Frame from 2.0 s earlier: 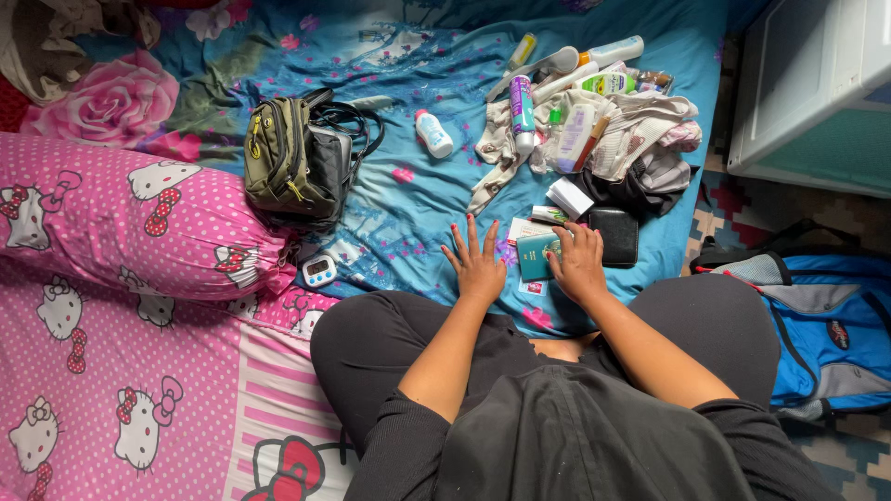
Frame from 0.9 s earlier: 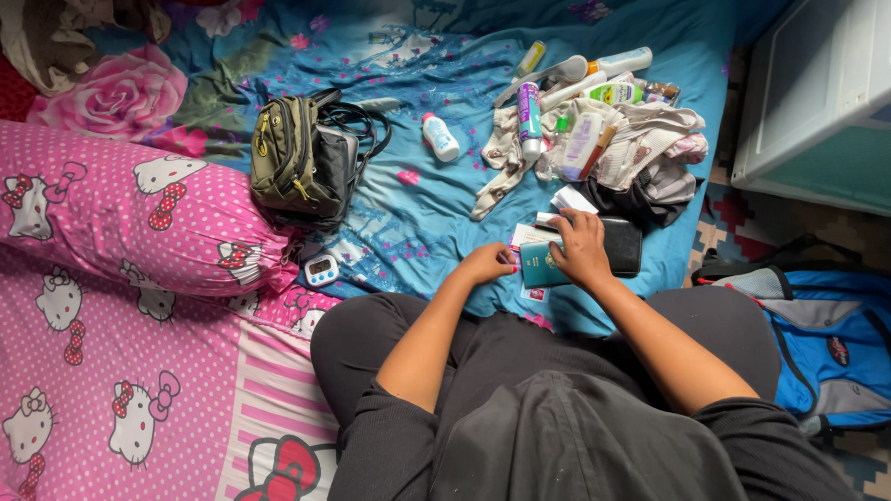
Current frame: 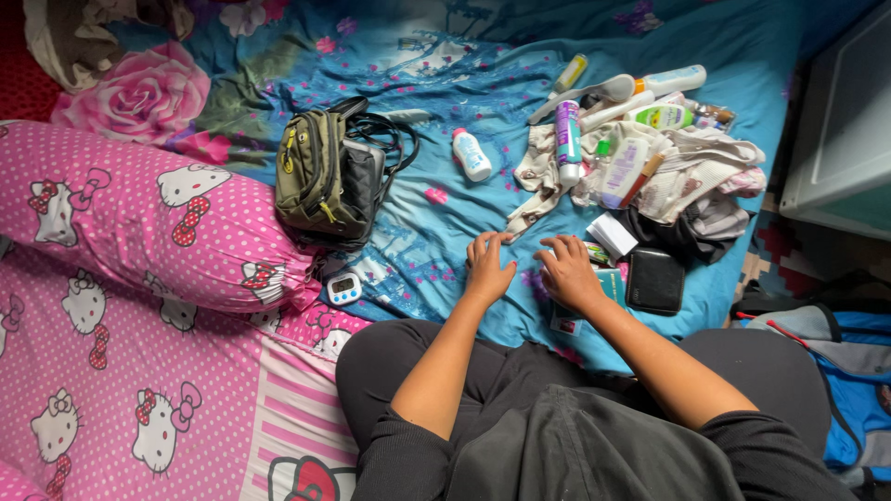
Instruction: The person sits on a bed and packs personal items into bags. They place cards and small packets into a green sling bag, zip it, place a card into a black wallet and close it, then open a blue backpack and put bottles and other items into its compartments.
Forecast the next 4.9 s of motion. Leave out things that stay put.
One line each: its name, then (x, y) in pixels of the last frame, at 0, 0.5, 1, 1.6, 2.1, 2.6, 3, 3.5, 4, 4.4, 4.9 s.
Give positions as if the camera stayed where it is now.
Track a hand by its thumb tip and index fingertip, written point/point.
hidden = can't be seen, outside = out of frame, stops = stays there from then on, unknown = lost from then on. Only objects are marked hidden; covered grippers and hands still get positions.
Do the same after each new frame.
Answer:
olive green sling bag: (312, 170) (312, 170) (312, 170) (331, 175) (396, 218) (497, 251) (504, 274) (522, 279) (512, 248) (507, 248) (503, 248)
teal passport: (606, 287) (606, 287) (606, 287) (606, 287) (606, 287) (606, 287) (606, 287) (606, 287) (606, 287) (570, 286) (570, 283)
left hand: (513, 266)/(509, 238) (401, 237)/(385, 219) (346, 242)/(321, 228) (351, 241)/(326, 232) (378, 240)/(365, 229) (455, 251)/(457, 253) (444, 243)/(451, 232) (495, 256)/(484, 258) (493, 251)/(486, 248) (490, 256)/(485, 252) (480, 260)/(488, 254)
right hand: (546, 274)/(537, 256) (436, 254)/(427, 239) (356, 200)/(365, 173) (374, 207)/(378, 179) (453, 240)/(441, 208) (546, 270)/(528, 246) (554, 277)/(534, 264) (570, 256)/(564, 233) (589, 255)/(580, 238) (574, 314)/(570, 253) (567, 304)/(571, 252)

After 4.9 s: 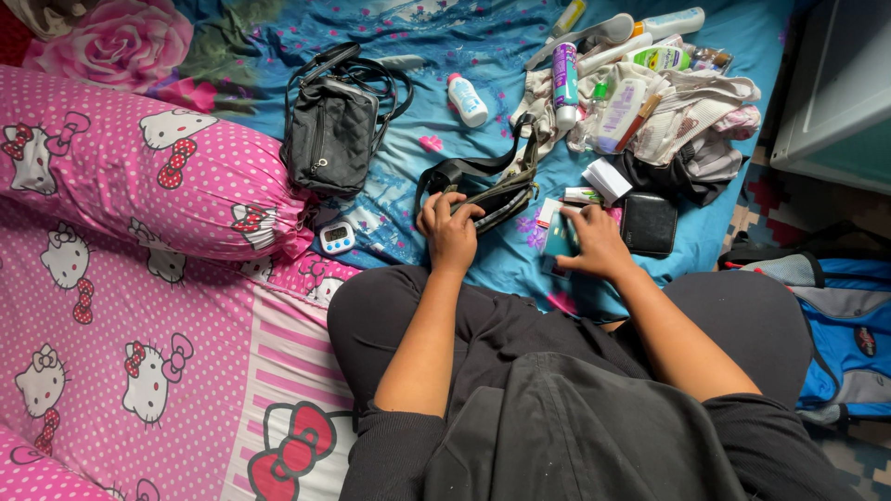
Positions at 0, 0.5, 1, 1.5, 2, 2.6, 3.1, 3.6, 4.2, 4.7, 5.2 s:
olive green sling bag: (494, 203) (498, 207) (502, 213) (500, 226) (498, 230) (495, 233) (500, 217) (503, 217) (504, 212) (500, 214) (498, 215)
teal passport: (562, 238) (591, 242) (562, 248) (588, 241) (580, 232) (569, 229) (568, 227) (541, 251) (529, 222) (525, 217) (514, 219)
left hand: (470, 218)/(478, 212) (487, 229)/(480, 206) (498, 243)/(481, 225) (491, 246)/(487, 212) (485, 253)/(483, 245) (488, 263)/(487, 257) (484, 239)/(479, 240) (489, 231)/(481, 231) (499, 237)/(497, 235) (492, 249)/(490, 242) (477, 228)/(477, 209)
right hand: (559, 263)/(564, 211) (585, 204)/(580, 200) (553, 214)/(546, 208) (582, 201)/(565, 209) (642, 189)/(561, 204) (576, 218)/(575, 216) (576, 218)/(574, 210) (545, 241)/(551, 231) (539, 211)/(560, 195) (536, 205)/(553, 179) (522, 212)/(519, 211)

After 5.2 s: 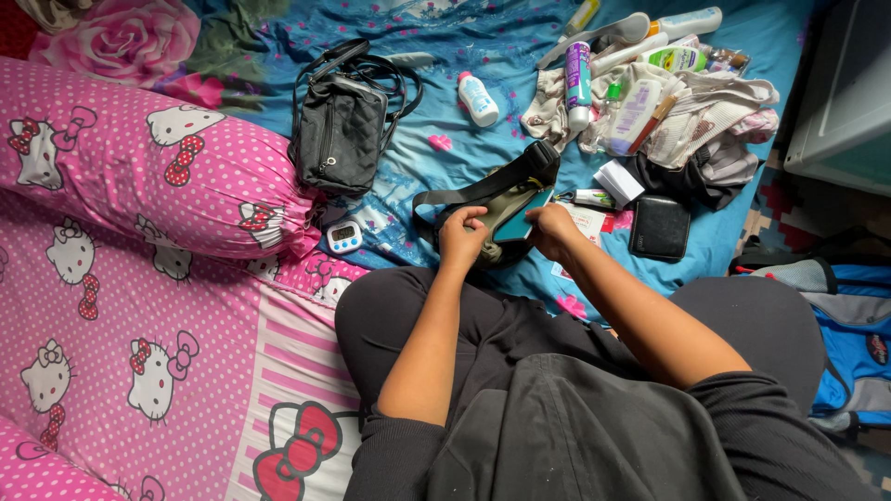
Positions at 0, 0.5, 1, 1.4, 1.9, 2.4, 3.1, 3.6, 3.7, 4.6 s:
olive green sling bag: (504, 216) (500, 216) (502, 220) (504, 221) (499, 237) (503, 241) (522, 233) (522, 227) (524, 226) (508, 210)
teal passport: (521, 220) (515, 223) (509, 238) (520, 231) hidden hidden hidden hidden hidden hidden
left hand: (483, 228)/(483, 209) (483, 232)/(484, 212) (482, 234)/(482, 213) (479, 243)/(477, 220) (436, 222)/(424, 217) (452, 225)/(450, 225) (524, 217)/(519, 220) (463, 202)/(457, 205) (467, 204)/(459, 197) (477, 212)/(487, 197)
right hand: (528, 212)/(525, 211) (518, 215)/(510, 216) (517, 229)/(518, 229) (548, 202)/(573, 166) (585, 192)/(582, 193) (571, 204)/(570, 196) (579, 205)/(576, 198) (609, 190)/(610, 189) (607, 187)/(612, 189) (577, 243)/(580, 206)

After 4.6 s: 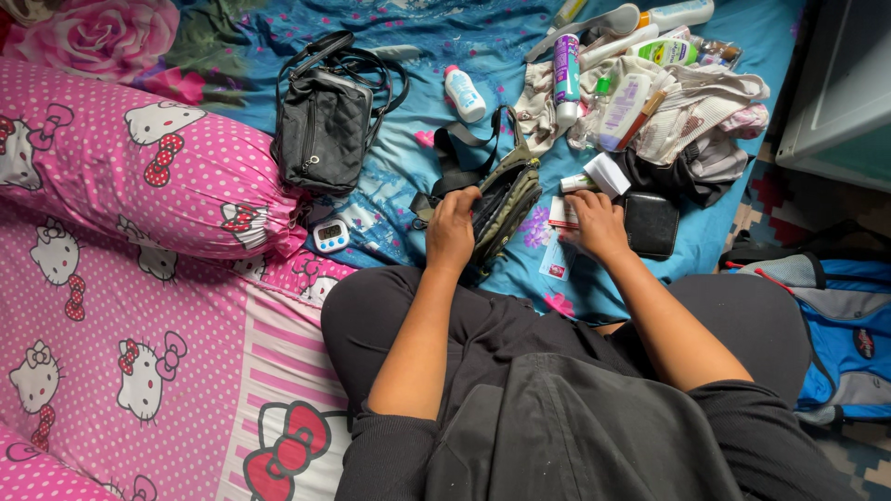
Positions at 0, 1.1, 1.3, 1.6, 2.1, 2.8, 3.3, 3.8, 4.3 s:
olive green sling bag: (497, 209) (503, 213) (504, 211) (507, 209) (510, 211) (519, 218) (510, 219) stops
black wallet: (650, 224) (650, 224) (650, 224) (650, 224) (641, 221) (603, 214) (531, 233) (514, 231) (510, 230)
white card with red stripe: (564, 213) (608, 202) (589, 231) (561, 247) stops
left hand: (466, 211)/(476, 196) (504, 243)/(482, 200) (505, 242)/(482, 200) (507, 240)/(484, 201) (507, 245)/(486, 201) (517, 257)/(500, 202) (496, 240)/(501, 202) (477, 230)/(502, 195) (475, 230)/(502, 196)
right hand: (568, 240)/(570, 203) (615, 202)/(622, 192) (593, 230)/(598, 213) (570, 244)/(579, 223) (615, 226)/(675, 192) (609, 225)/(613, 202) (545, 243)/(541, 233) (536, 228)/(520, 226) (527, 233)/(523, 231)

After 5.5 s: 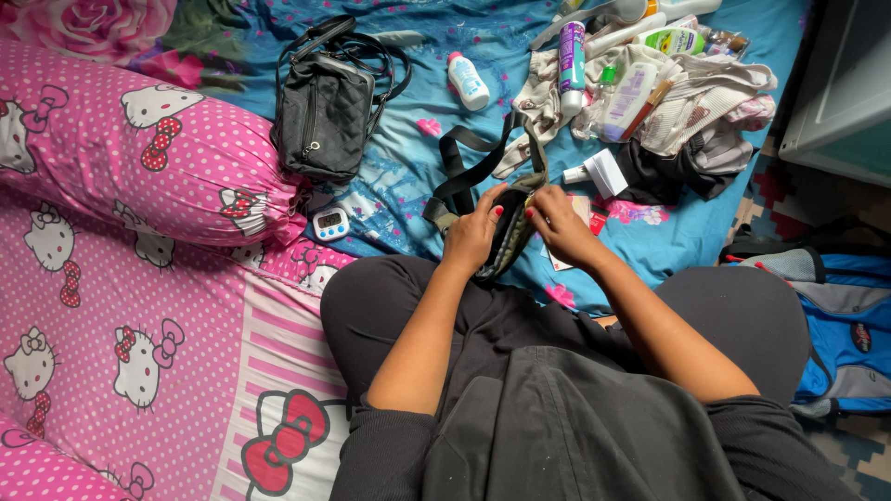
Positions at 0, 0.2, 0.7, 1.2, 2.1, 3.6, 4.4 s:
olive green sling bag: (508, 227) (511, 222) (507, 227) (508, 206) (514, 209) (503, 215) (511, 215)
small white box: (606, 173) (606, 173) (606, 173) (606, 173) (608, 169) (504, 232) hidden
left hand: (501, 209)/(503, 183) (517, 203)/(508, 177) (536, 176)/(528, 172) (514, 157)/(506, 153) (495, 215)/(491, 207) (486, 233)/(504, 194) (487, 223)/(507, 203)
right hand: (529, 214)/(533, 210) (532, 208)/(536, 205) (521, 222)/(529, 218) (502, 260)/(504, 255) (580, 170)/(608, 144) (522, 221)/(501, 213) (560, 182)/(548, 172)

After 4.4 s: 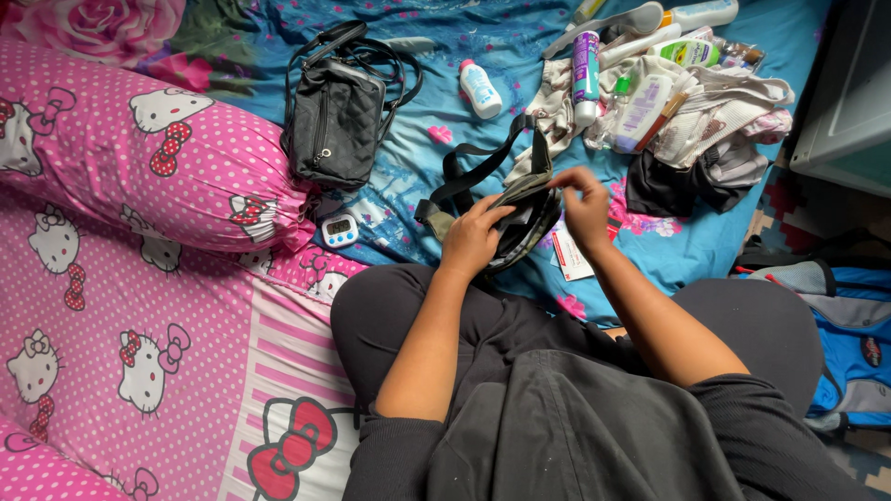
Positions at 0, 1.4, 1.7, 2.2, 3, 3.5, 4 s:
olive green sling bag: (515, 223) (503, 213) (482, 206) (495, 191) (501, 190) (441, 201) (434, 188)
left hand: (492, 230)/(511, 211) (522, 158)/(503, 168) (464, 139)/(447, 152) (503, 214)/(489, 223) (464, 198)/(473, 205) (413, 196)/(401, 176) (436, 223)/(428, 191)
right hand: (564, 190)/(553, 180) (515, 235)/(514, 234) (516, 275)/(519, 269) (522, 287)/(519, 274) (528, 208)/(510, 206) (456, 220)/(483, 190) (440, 231)/(431, 197)

